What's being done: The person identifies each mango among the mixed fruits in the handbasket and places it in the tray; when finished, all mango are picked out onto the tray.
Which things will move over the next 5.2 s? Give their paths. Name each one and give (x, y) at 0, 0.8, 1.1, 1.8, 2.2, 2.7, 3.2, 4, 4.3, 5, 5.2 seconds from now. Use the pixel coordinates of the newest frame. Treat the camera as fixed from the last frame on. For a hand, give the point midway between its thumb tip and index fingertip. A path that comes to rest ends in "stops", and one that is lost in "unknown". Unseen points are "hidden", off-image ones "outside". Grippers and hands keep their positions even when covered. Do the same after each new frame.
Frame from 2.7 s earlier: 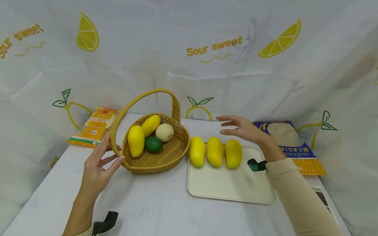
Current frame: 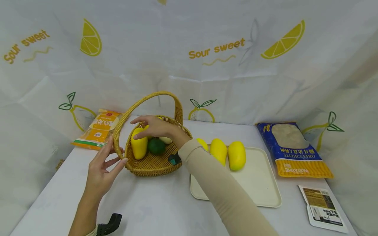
yellow mango: (139, 143) (139, 146) (139, 150) (140, 152) (140, 152) (144, 143) (153, 133) (175, 134) (197, 129) (254, 139) (261, 146)
right hand: (135, 131) (137, 138) (137, 142) (137, 146) (137, 147) (140, 137) (147, 125) (169, 123) (193, 118) (254, 131) (261, 139)

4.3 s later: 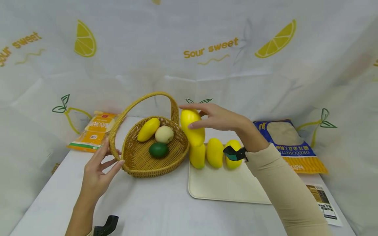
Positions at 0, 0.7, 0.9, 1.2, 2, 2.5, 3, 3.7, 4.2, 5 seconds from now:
yellow mango: (193, 128) (251, 137) (259, 144) (260, 152) (254, 157) (253, 155) stops
right hand: (188, 117) (249, 130) (256, 137) (257, 143) (253, 149) (252, 147) (253, 147) (254, 141) (242, 129) (196, 126)

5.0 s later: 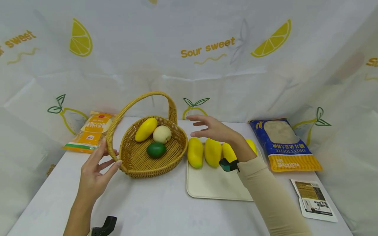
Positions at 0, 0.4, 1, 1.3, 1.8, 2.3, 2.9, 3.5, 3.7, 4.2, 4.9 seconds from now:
yellow mango: (146, 129) (146, 129) (146, 129) (146, 129) (146, 129) (145, 130) (142, 136) (139, 142) (138, 144) (139, 141) (145, 134)
right hand: (193, 126) (174, 129) (151, 121) (148, 117) (147, 120) (148, 126) (148, 133) (143, 140) (143, 143) (142, 141) (149, 133)

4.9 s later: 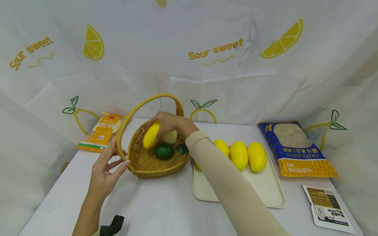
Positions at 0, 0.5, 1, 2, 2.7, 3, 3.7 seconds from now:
yellow mango: (152, 134) (157, 132) (166, 131) (221, 141) (218, 174) (216, 178) (212, 178)
right hand: (156, 134) (162, 131) (171, 129) (227, 141) (224, 174) (221, 179) (218, 175)

